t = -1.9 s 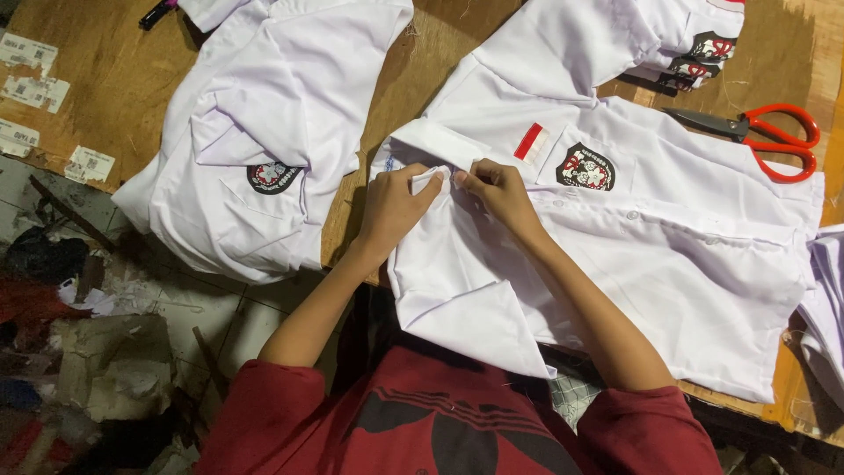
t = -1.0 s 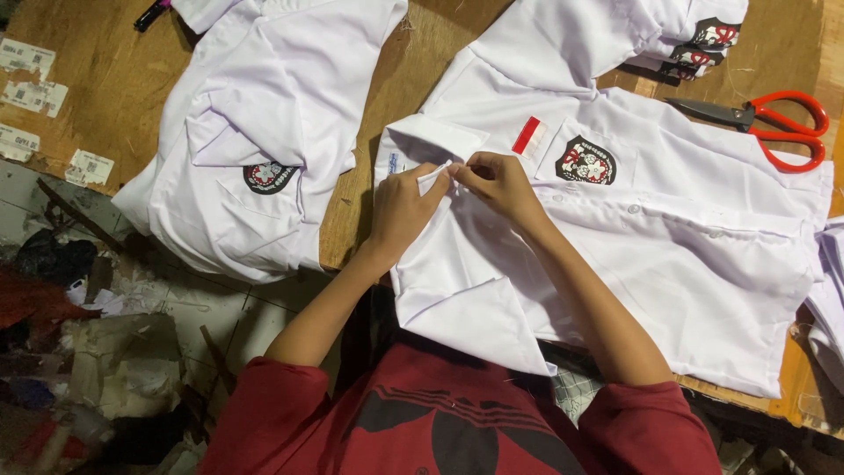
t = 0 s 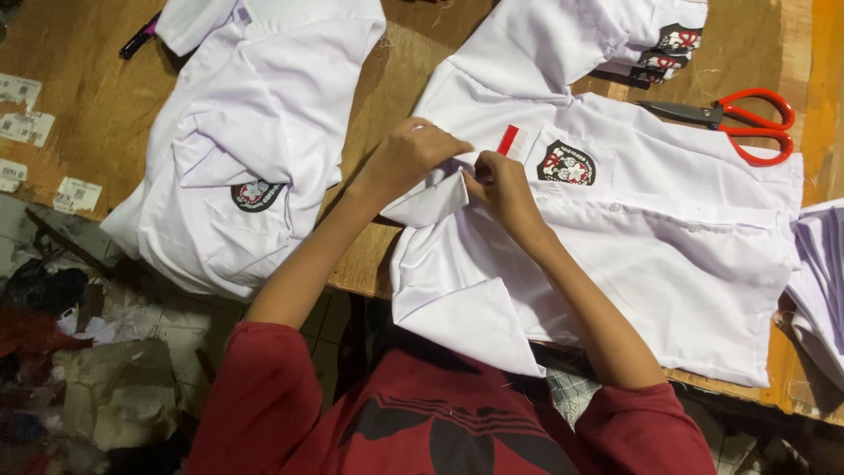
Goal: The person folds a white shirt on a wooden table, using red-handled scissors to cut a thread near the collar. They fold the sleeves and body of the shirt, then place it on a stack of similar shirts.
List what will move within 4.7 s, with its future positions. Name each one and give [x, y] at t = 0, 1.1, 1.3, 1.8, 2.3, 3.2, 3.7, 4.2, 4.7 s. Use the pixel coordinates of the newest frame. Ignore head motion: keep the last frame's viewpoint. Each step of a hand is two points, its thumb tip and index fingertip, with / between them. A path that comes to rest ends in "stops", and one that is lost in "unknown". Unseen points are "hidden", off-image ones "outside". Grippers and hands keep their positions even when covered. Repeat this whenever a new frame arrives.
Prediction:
left hand: [454, 154]/[462, 147] [451, 150]/[464, 157] [447, 149]/[464, 156] [446, 154]/[461, 163] [440, 147]/[462, 156] stops
right hand: [461, 174]/[474, 175] [472, 177]/[466, 177] [470, 175]/[464, 177] [469, 177]/[469, 176] [465, 171]/[463, 164] [472, 160]/[474, 162] [471, 167]/[477, 170] [469, 164]/[473, 155] [470, 168]/[476, 163]

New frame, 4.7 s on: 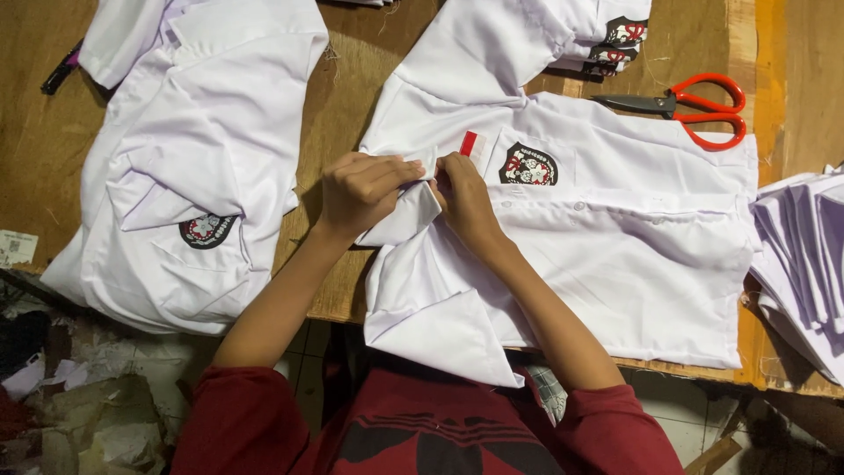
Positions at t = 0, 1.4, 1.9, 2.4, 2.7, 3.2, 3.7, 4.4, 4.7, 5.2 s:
left hand: [393, 166]/[420, 173] [410, 213]/[391, 216] [407, 204]/[391, 210] [406, 221]/[392, 214] [371, 210]/[384, 224] [397, 186]/[390, 181] [387, 175]/[377, 177] [384, 180]/[388, 182] [397, 174]/[381, 177] [375, 179]/[375, 179]
right hand: [431, 181]/[437, 176] [409, 192]/[407, 183] [403, 203]/[405, 192] [393, 188]/[399, 186] [401, 178]/[405, 179] [399, 170]/[402, 172] [395, 173]/[402, 173] [390, 183]/[386, 178] [402, 176]/[395, 169] [395, 183]/[399, 180]

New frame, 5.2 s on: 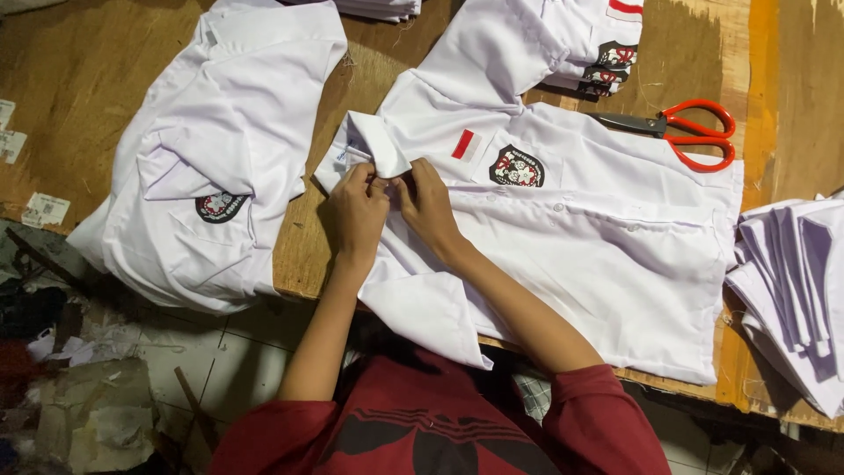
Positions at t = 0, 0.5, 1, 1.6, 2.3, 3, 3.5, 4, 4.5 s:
left hand: [380, 175]/[380, 175] [385, 182]/[394, 184] [382, 180]/[380, 181] [388, 183]/[382, 178] [396, 176]/[389, 171] [372, 166]/[364, 151] [380, 186]/[369, 187] [336, 152]/[336, 135] [333, 153]/[368, 134]
right hand: [398, 180]/[402, 177] [399, 189]/[399, 186] [399, 180]/[399, 176] [405, 183]/[402, 179] [398, 177]/[409, 173] [402, 175]/[408, 171] [428, 185]/[440, 164] [396, 195]/[390, 185] [304, 197]/[314, 196]

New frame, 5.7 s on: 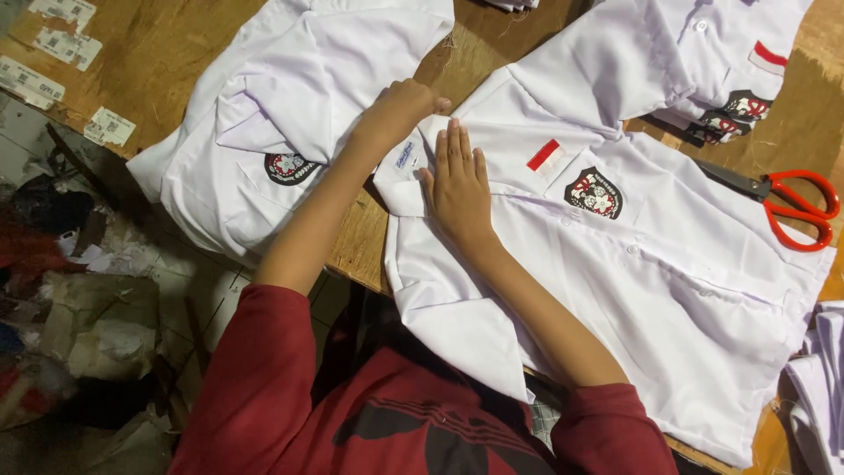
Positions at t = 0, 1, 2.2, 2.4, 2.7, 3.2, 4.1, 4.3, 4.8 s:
left hand: [437, 109]/[420, 113] [411, 114]/[424, 130] [398, 152]/[407, 147] [387, 184]/[384, 174] [378, 185]/[378, 191] [379, 188]/[374, 195] [378, 189]/[371, 170] [382, 188]/[371, 174] [376, 191]/[378, 168]
right hand: [421, 169]/[442, 131] [436, 163]/[424, 125] [426, 188]/[432, 174] [402, 192]/[413, 178] [396, 196]/[414, 182] [403, 202]/[424, 186] [442, 118]/[436, 111] [432, 118]/[436, 129] [420, 116]/[433, 119]

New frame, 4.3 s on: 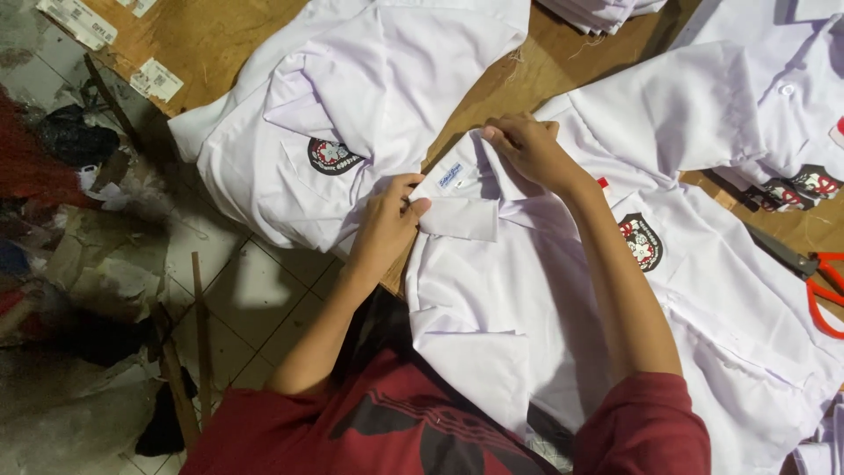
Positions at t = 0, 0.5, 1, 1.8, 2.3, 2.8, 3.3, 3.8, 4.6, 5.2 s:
left hand: [427, 198]/[417, 180] [420, 201]/[426, 177] [445, 227]/[439, 180] [477, 182]/[502, 157] [477, 181]/[503, 160] [520, 213]/[549, 197] [550, 237]/[579, 227] [573, 203]/[584, 198] [572, 202]/[594, 189] [612, 126]/[624, 85]
right hand: [488, 133]/[489, 143] [477, 130]/[488, 134] [441, 221]/[487, 156] [467, 282]/[462, 259] [486, 309]/[476, 288] [488, 308]/[490, 303] [667, 222]/[677, 237] [625, 265]/[652, 233] [693, 367]/[703, 358] [765, 336]/[776, 326]

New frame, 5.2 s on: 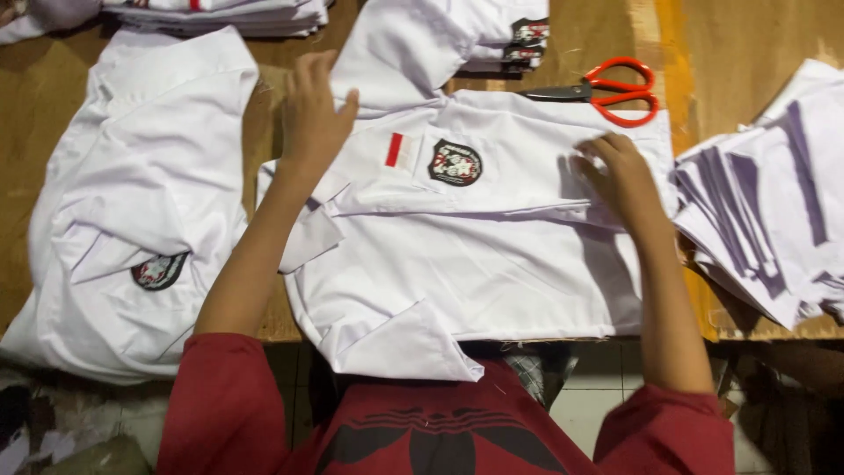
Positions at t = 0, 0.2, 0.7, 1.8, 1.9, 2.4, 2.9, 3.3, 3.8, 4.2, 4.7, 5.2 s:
white shirt with badge and flag patch: [466, 214] [460, 214] [457, 216] [455, 202] [455, 201] [451, 201] [455, 201] [449, 202] [461, 203] [467, 206] stops
red-handled scissors: [591, 92] [591, 92] [586, 78] [581, 72] stops
left hand: [354, 91]/[335, 57] [360, 99]/[335, 91] [352, 99]/[337, 92] [349, 100]/[349, 86] [408, 144]/[418, 133] [423, 149]/[442, 123] [451, 193]/[454, 149] [441, 203]/[460, 189] [417, 198]/[435, 170] [358, 171]/[360, 132] [390, 206]/[384, 189] [378, 207]/[371, 205]
right hand: [576, 161]/[577, 149] [587, 130]/[588, 117] [606, 97]/[610, 94] [564, 96]/[575, 79] [557, 124]/[565, 125] [610, 210]/[608, 180] [659, 148]/[651, 142] [657, 216]/[641, 194] [529, 239]/[527, 201] [548, 228]/[543, 204] [411, 233]/[411, 220] [411, 205]/[410, 203]

